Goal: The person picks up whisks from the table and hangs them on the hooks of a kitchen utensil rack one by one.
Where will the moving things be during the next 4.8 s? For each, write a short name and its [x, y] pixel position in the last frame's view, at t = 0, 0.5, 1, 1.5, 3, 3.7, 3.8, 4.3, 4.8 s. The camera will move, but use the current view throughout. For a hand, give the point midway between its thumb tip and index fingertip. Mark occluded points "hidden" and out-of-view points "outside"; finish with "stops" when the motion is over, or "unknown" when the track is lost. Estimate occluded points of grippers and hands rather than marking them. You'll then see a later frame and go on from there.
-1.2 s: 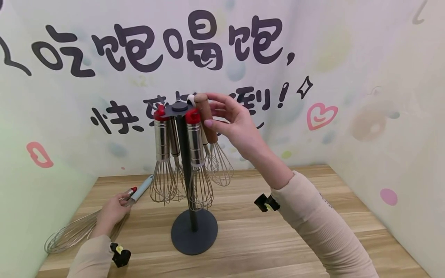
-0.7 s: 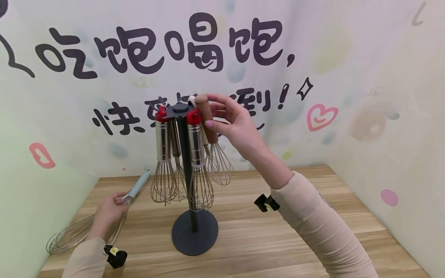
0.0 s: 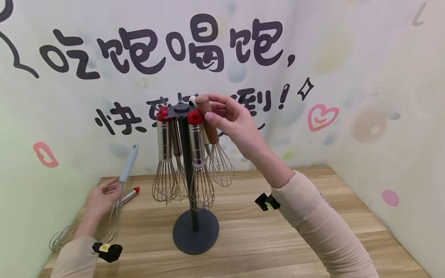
light blue handled whisk: [120, 187] [118, 174] [114, 164] [116, 159] [141, 176] [144, 177] [145, 177] [149, 177] [150, 174]
left hand: [121, 183] [119, 168] [115, 157] [120, 154] [143, 167] [145, 169] [147, 169] [151, 168] [150, 166]

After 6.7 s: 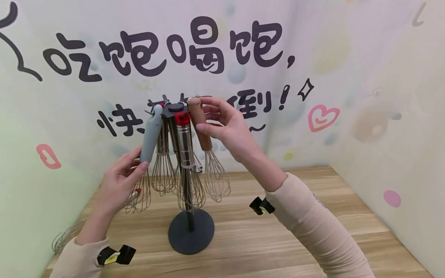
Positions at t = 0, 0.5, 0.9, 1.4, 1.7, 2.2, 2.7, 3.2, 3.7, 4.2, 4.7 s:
left hand: [146, 154] [151, 157] [151, 158] [149, 158] [150, 157] [150, 158] [148, 157] [130, 160] [114, 173] [107, 190] [103, 201]

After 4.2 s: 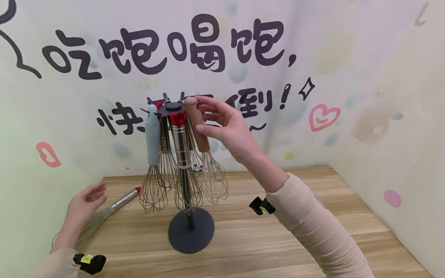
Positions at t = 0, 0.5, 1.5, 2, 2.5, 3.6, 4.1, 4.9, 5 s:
steel whisk with red cap: [103, 215] [103, 215] [103, 213] [97, 215] [96, 216] [95, 216] [92, 206] [96, 181] [96, 178]
left hand: [106, 189] [103, 200] [106, 204] [103, 207] [103, 206] [103, 210] [98, 198] [95, 172] [96, 170]

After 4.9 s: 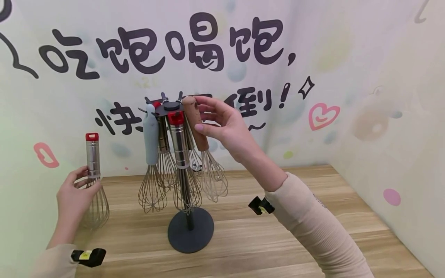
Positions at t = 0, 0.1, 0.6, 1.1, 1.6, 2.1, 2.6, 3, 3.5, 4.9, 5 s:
steel whisk with red cap: [95, 181] [94, 179] [96, 171] [99, 166] [102, 163] [103, 161] [102, 160] [102, 159] [107, 160] [144, 174] [146, 175]
left hand: [94, 173] [94, 170] [94, 163] [97, 158] [101, 156] [104, 154] [102, 153] [102, 152] [108, 152] [145, 167] [145, 168]

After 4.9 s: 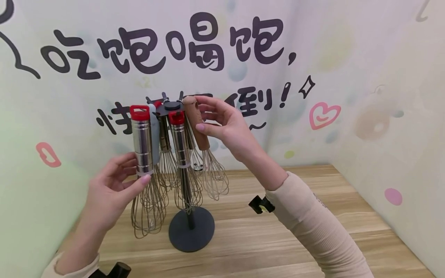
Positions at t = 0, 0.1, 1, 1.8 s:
steel whisk with red cap: [145, 174] [147, 175] [151, 179] [155, 180]
left hand: [146, 166] [146, 167] [152, 170] [155, 170]

